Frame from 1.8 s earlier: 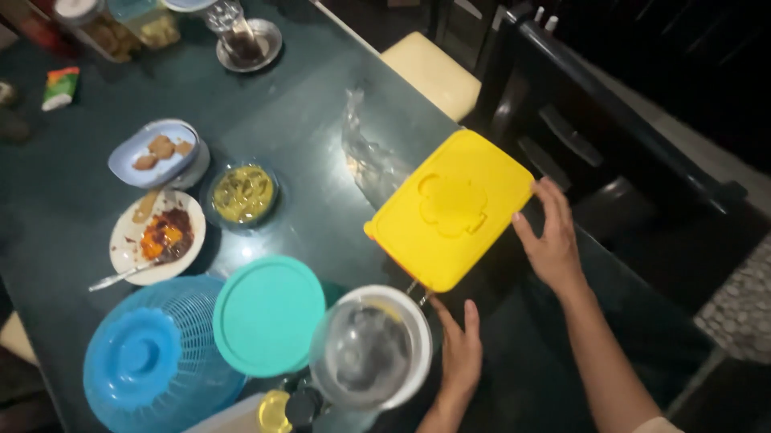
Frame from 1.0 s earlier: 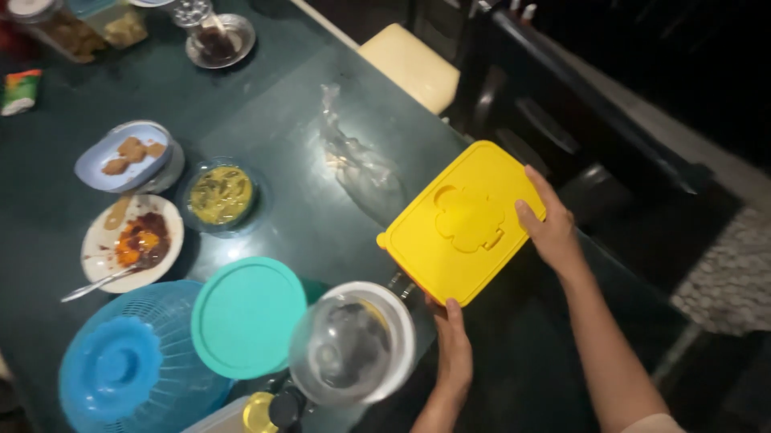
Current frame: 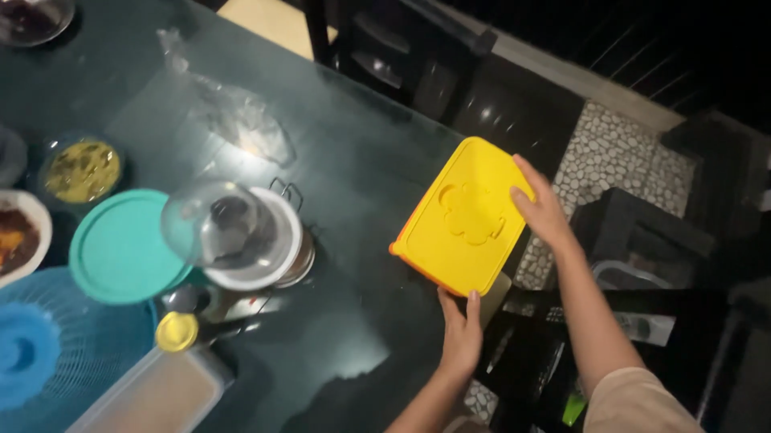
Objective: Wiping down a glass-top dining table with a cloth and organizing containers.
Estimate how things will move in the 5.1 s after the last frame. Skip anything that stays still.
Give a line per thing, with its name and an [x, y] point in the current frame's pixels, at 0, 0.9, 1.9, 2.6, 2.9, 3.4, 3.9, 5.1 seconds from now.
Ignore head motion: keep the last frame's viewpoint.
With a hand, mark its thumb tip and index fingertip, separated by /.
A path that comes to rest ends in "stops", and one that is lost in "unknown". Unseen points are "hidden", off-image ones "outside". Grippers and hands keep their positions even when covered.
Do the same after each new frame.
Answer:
stacked yellow and orange containers: [465, 218] [502, 239] stops
white-lidded jar with clear dome on top: [247, 237] [233, 248] [302, 273] [418, 395] [436, 392] stops
dark bottle with gold cap: [181, 332] [181, 332] [181, 332] [181, 332] [181, 332] [181, 332] [196, 342] outside
oil bottle with black cap: [193, 302] [193, 302] [193, 302] [193, 302] [193, 302] [193, 302] [225, 319] outside
left hand: [472, 293]/[442, 282] [314, 312]/[261, 298] [325, 348]/[253, 322] outside outside [194, 387]/[142, 362] [194, 358]/[155, 334] outside
right hand: [512, 191]/[518, 158] [298, 211]/[291, 185] [325, 251]/[318, 235] [447, 409]/[446, 380] outside [185, 426]/[177, 388] [186, 345]/[201, 311] outside

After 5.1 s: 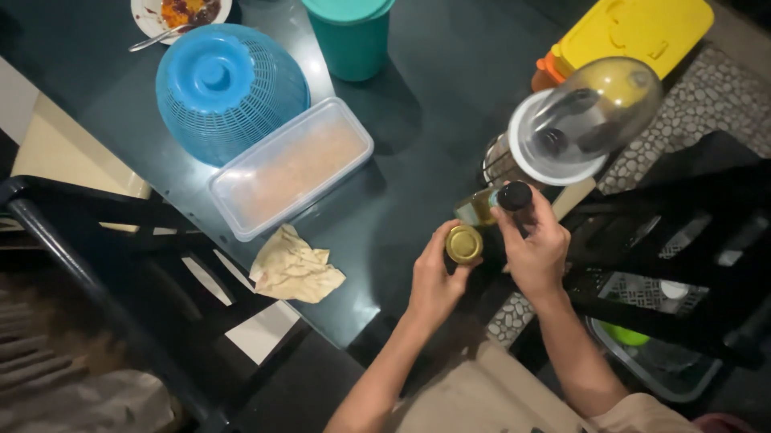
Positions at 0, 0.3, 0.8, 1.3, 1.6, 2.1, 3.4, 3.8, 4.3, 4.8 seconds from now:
dark bottle with gold cap: [464, 245] [473, 245] [476, 240] [494, 153] stops
oil bottle with black cap: [500, 203] [502, 206] [479, 195] [486, 115] stops
clear rectangular lidded container: [292, 167] [292, 167] [292, 167] [292, 167] [292, 167] [366, 169] [459, 262] stops
black chair with cream seat: [139, 295] [139, 295] [139, 295] [139, 295] [139, 295] [139, 295] [139, 295] [221, 217] [238, 210] [181, 183]
left hand: [475, 260]/[456, 221] [483, 260]/[467, 222] [483, 259]/[462, 224] [330, 234]/[296, 220] [249, 243]/[212, 250] [279, 275]/[270, 260] [188, 378]/[181, 366] [34, 183]/[14, 170] [65, 116]/[55, 101] outside
right hand: [496, 208]/[514, 182] [504, 213]/[521, 185] [481, 208]/[499, 178] [395, 249]/[400, 232] [310, 212]/[323, 201] [360, 191]/[370, 182] [290, 357]/[288, 330] [136, 292]/[155, 266] [140, 250]/[178, 225] [51, 198]/[100, 187]

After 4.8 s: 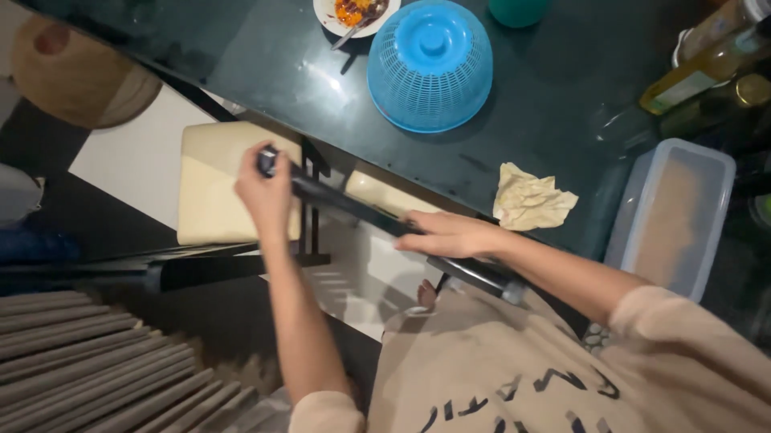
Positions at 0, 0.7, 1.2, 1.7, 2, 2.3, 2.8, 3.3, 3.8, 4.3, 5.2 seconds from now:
black chair with cream seat: [379, 219] [343, 198] stops
crumpled beige cloth: [531, 200] [552, 196] [529, 186] [554, 114] [574, 76] [590, 41] outside outside outside outside outside
left hand: [282, 153]/[271, 143] [481, 152]/[489, 116] [531, 211]/[545, 174] [572, 112]/[580, 83] [591, 66]/[592, 45] [607, 21]/outside outside outside outside outside outside
right hand: [399, 246]/[400, 228] [555, 208]/[561, 175] [561, 201]/[574, 171] [576, 109]/[591, 87] [594, 62]/[612, 43] [611, 28]/outside outside outside outside outside outside

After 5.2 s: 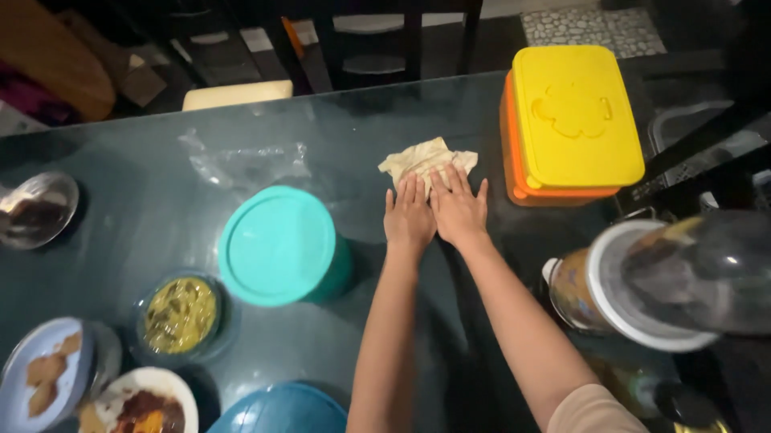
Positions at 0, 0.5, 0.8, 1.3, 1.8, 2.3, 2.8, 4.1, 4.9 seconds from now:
crumpled beige cloth: [428, 165] [443, 263] [452, 344] outside outside outside outside outside [415, 400]
left hand: [433, 196]/[420, 178] [451, 304]/[435, 278] [459, 392]/[441, 359] outside outside outside outside outside outside/[407, 390]
right hand: [433, 194]/[433, 170] [453, 301]/[449, 270] [461, 390]/[457, 353] outside outside outside outside outside [415, 423]/[406, 387]

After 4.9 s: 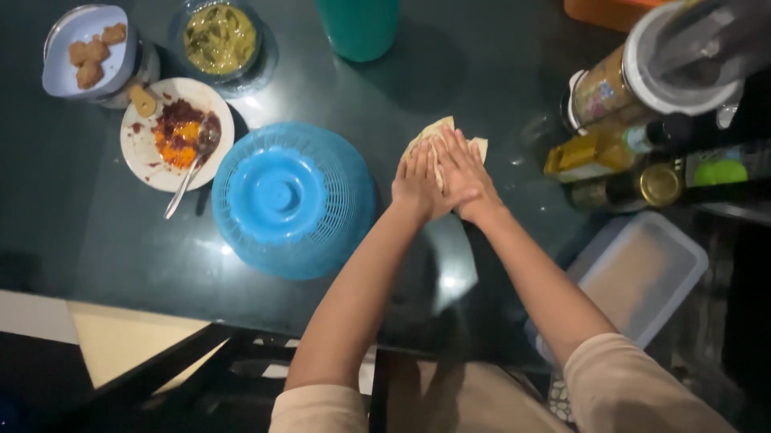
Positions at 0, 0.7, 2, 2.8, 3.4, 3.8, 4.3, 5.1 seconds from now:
crumpled beige cloth: [442, 147] [453, 24] outside outside outside outside [411, 80] [419, 175]
left hand: [478, 194]/[434, 142] [472, 59]/[438, 26] outside outside outside [451, 9]/outside [442, 119]/[404, 75] [408, 206]/[396, 173]
right hand: [437, 168]/[435, 137] [440, 47]/[444, 15] outside outside outside [424, 3]/outside [410, 101]/[407, 73] [408, 199]/[403, 173]

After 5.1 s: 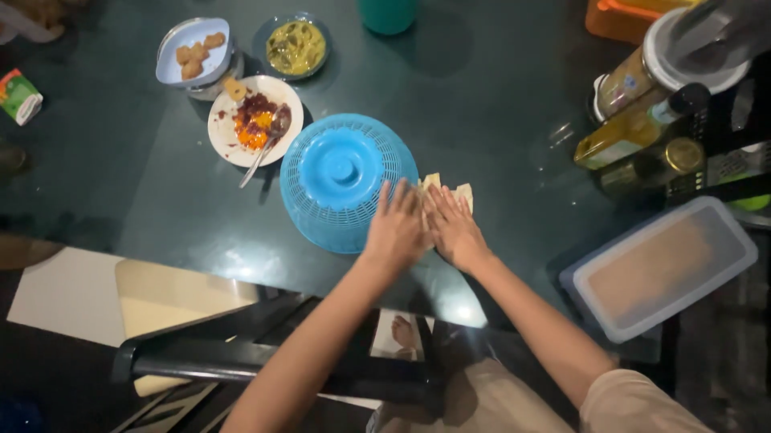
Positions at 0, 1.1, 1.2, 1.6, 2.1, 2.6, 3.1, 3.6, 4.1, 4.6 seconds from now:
crumpled beige cloth: [443, 198] [406, 273] stops
tall teal lidded canister: [388, 16] [388, 16] [388, 16] [388, 16] [389, 8] [466, 18] [583, 78] [587, 63] stops
left hand: [430, 229]/[418, 193] [421, 146]/[407, 117] [418, 109]/[405, 86] outside outside outside [542, 21]/outside [429, 3]/outside outside outside
right hand: [429, 224]/[425, 196] [440, 139]/[433, 121] [437, 98]/[431, 79] outside outside outside outside outside outside outside

